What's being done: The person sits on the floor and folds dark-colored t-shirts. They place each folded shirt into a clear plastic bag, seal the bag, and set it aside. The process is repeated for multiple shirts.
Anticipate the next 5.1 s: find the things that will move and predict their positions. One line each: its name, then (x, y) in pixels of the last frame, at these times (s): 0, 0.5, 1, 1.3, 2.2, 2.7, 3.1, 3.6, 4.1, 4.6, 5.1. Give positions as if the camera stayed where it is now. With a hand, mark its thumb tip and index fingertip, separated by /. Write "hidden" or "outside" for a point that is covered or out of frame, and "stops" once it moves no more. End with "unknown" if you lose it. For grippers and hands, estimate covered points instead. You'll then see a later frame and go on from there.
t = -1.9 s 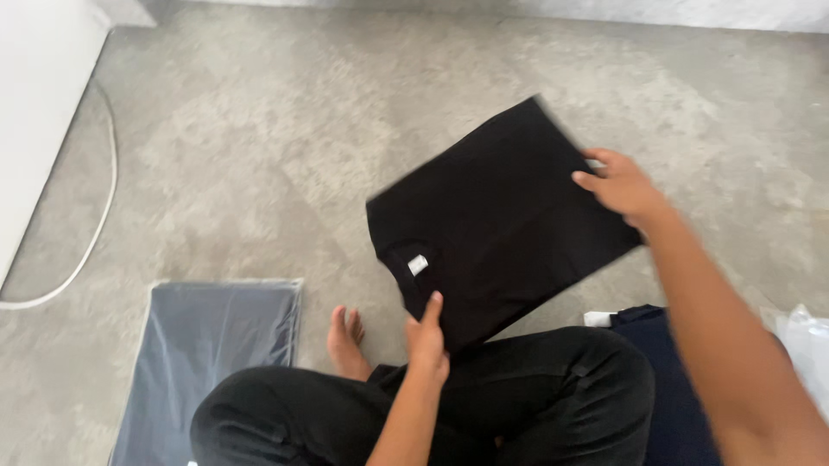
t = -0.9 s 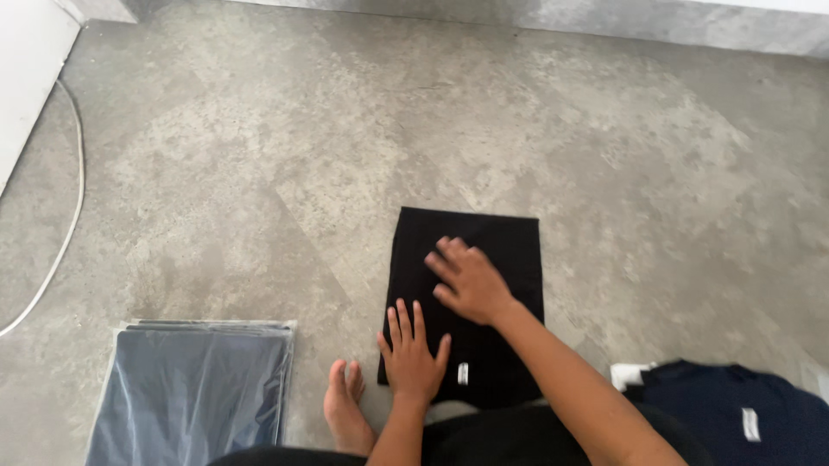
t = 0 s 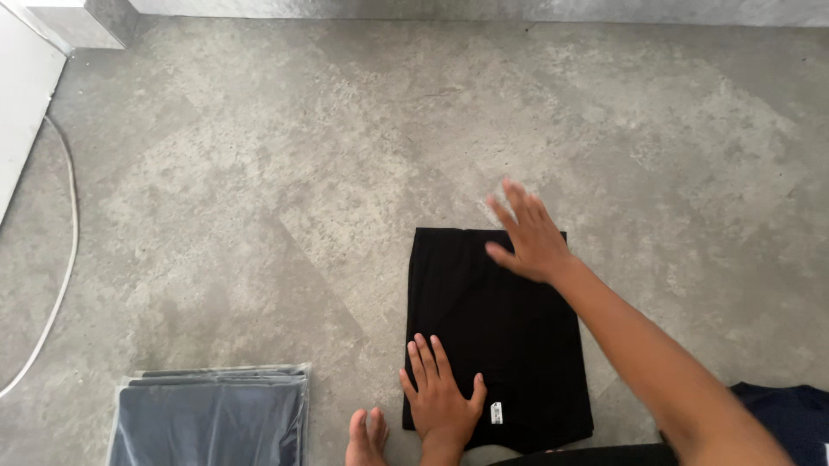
clear plastic zip bag: hidden hidden hidden hidden outside outside outside outside outside (442, 308) (370, 286)
left hand: (480, 376)/(434, 338) (481, 376)/(435, 337) (481, 375)/(435, 336) (482, 376)/(436, 337) outside outside outside outside outside (268, 305)/(237, 270) (268, 261)/(220, 253)
right hand: (489, 251)/(491, 205) (488, 327)/(464, 290) (604, 277)/(634, 263) (552, 376)/(531, 334) outside outside outside outside outside (675, 175)/(684, 131) (560, 304)/(586, 290)

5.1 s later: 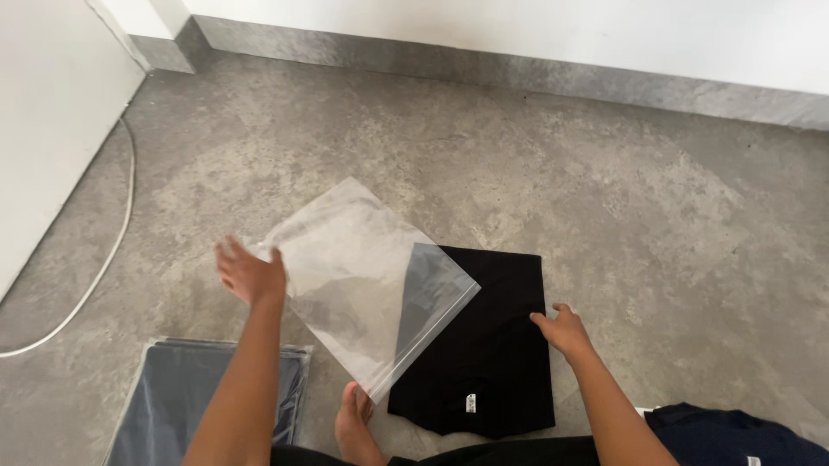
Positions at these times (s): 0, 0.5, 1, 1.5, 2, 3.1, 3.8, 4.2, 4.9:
black folded t-shirt: (474, 339) (477, 343) (474, 338) (507, 334) (519, 331) (613, 307) (494, 332) (486, 336) (474, 318)
clear plastic zip bag: (365, 285) (344, 241) (330, 222) (330, 222) (330, 222) (335, 243) (362, 251) (365, 247) (357, 246)
left hand: (282, 250)/(244, 238) (358, 262)/(340, 231) (423, 270)/(402, 270) (521, 285)/(507, 285) (368, 299)/(363, 281) (370, 292)/(366, 288) (402, 299)/(395, 302) (401, 290)/(394, 292) (399, 291)/(389, 294)
right hand: (525, 313)/(550, 306) (524, 297)/(536, 291) (538, 276)/(555, 263) (507, 261)/(514, 269) (539, 263)/(541, 279) (676, 313)/(694, 332) (439, 288)/(447, 293) (419, 293)/(425, 293) (399, 344)/(405, 307)

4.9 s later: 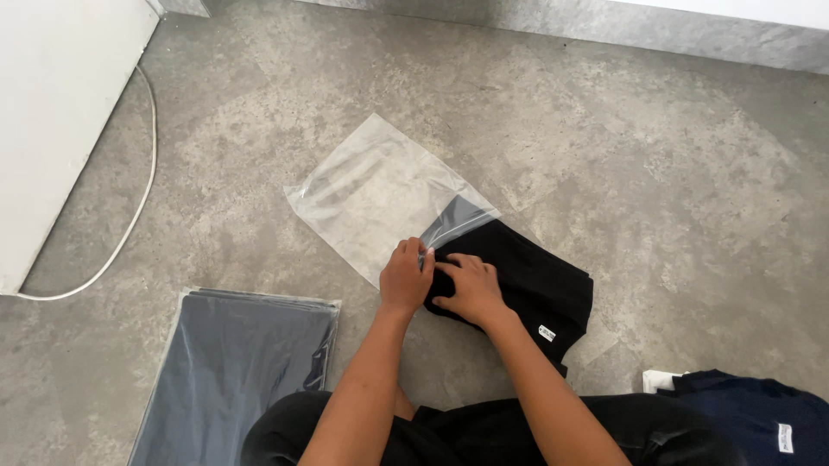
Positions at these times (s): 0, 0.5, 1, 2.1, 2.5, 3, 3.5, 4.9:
black folded t-shirt: (508, 282) (499, 286) (478, 289) (464, 302) (472, 270) (484, 311) (486, 294) (487, 263)
clear plastic zip bag: (389, 207) (384, 210) (374, 215) (385, 202) (441, 163) (490, 195) (482, 185) (484, 189)
left hand: (433, 253)/(423, 256) (441, 263)/(422, 264) (366, 288)/(348, 290) (392, 280)/(371, 292) (409, 234)/(388, 235) (431, 256)/(417, 252) (428, 263)/(414, 260) (425, 267)/(415, 265)
right hand: (432, 306)/(436, 270) (412, 327)/(413, 309) (394, 297)/(387, 269) (493, 214)/(503, 206) (514, 223)/(522, 222) (542, 266)/(553, 269) stops

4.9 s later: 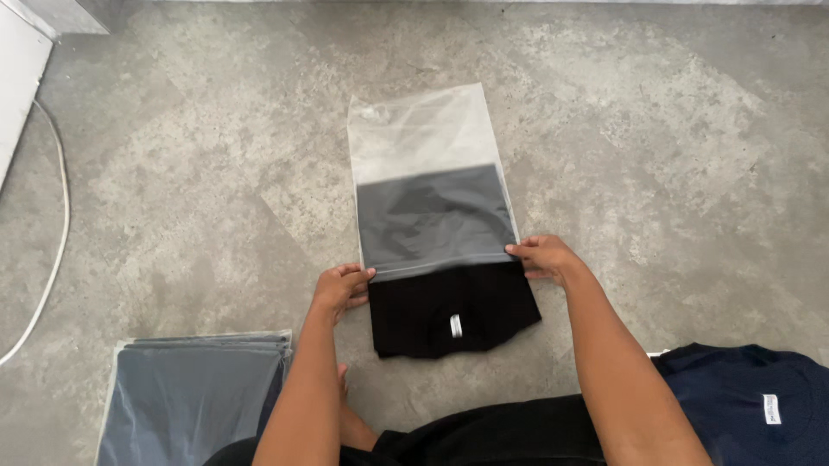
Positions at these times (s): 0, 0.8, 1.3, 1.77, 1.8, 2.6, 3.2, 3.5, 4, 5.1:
black folded t-shirt: (443, 261) (445, 302) (439, 280) (435, 245) (438, 252) (436, 267) (430, 196) (433, 219) (431, 198) (426, 257)
clear plastic zip bag: (430, 181) (438, 223) (432, 218) (434, 204) (436, 211) (433, 242) (430, 199) (433, 226) (431, 209) (426, 266)
left hand: (375, 277)/(367, 274) (373, 304)/(365, 300) (370, 297)/(365, 293) (369, 292)/(361, 291) (370, 300)/(360, 298) (377, 334)/(375, 330) (369, 286)/(367, 284) (372, 314)/(370, 313) (367, 298)/(364, 293) (440, 303)/(409, 269)
right hand: (508, 257)/(512, 258) (512, 294)/(521, 287) (509, 284)/(515, 281) (505, 283)/(508, 281) (507, 293)/(508, 289) (517, 315)/(516, 306) (510, 268)/(513, 265) (511, 301)/(514, 296) (510, 281)/(514, 278) (431, 228)/(446, 202)

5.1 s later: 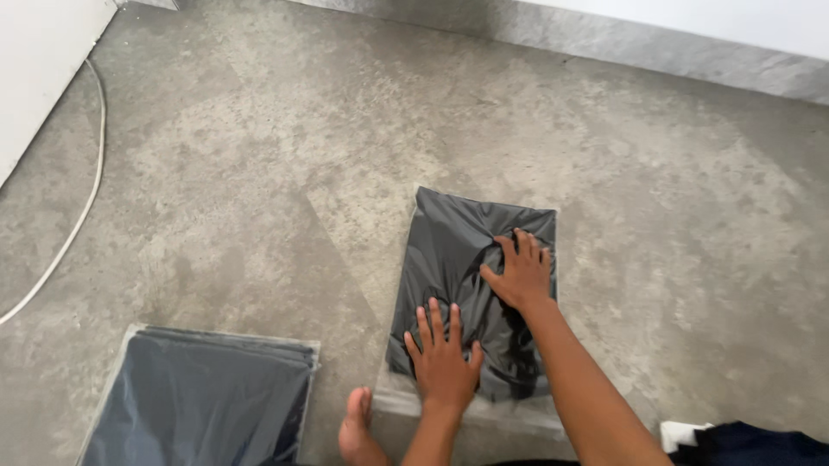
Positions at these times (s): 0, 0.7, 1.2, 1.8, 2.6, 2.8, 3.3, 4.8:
black folded t-shirt: (477, 295) (477, 295) (477, 295) (477, 295) (485, 278) (483, 279) (488, 283) (489, 285)
clear plastic zip bag: (475, 304) (475, 304) (475, 304) (475, 304) (481, 287) (479, 288) (485, 292) (486, 294)
left hand: (478, 344)/(453, 303) (458, 335)/(443, 306) (459, 347)/(428, 308) (481, 350)/(454, 312) (540, 379)/(530, 380) (542, 381)/(532, 384) (544, 384)/(532, 390) (512, 379)/(502, 383)
right hand: (477, 264)/(493, 240) (428, 267)/(428, 236) (477, 330)/(497, 297) (556, 339)/(576, 328) (541, 380)/(543, 387) (541, 381)/(541, 385) (552, 386)/(551, 397) (555, 382)/(557, 395)

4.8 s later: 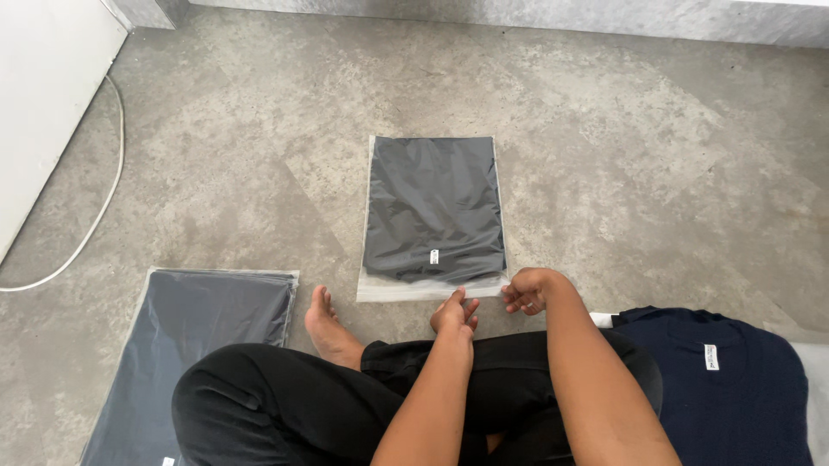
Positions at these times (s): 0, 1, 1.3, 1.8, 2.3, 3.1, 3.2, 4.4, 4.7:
black folded t-shirt: (434, 208) (434, 210) (434, 210) (434, 209) (429, 214) (429, 214) (429, 214) (436, 222) (429, 233)
clear plastic zip bag: (433, 217) (434, 218) (435, 219) (434, 216) (429, 222) (429, 222) (429, 222) (437, 232) (430, 242)
left hand: (463, 288)/(458, 295) (438, 290)/(434, 298) (429, 290)/(425, 300) (417, 293)/(414, 302) (405, 286)/(385, 305) (425, 254)/(412, 224) (426, 251)/(412, 222) (393, 266)/(369, 257) (378, 267)/(372, 264)
right hand: (503, 290)/(504, 300) (506, 287)/(508, 296) (508, 286)/(509, 295) (509, 287)/(510, 296) (491, 270)/(502, 252) (411, 193)/(416, 171) (389, 176)/(395, 150) (492, 263)/(514, 256) (481, 268)/(498, 265)

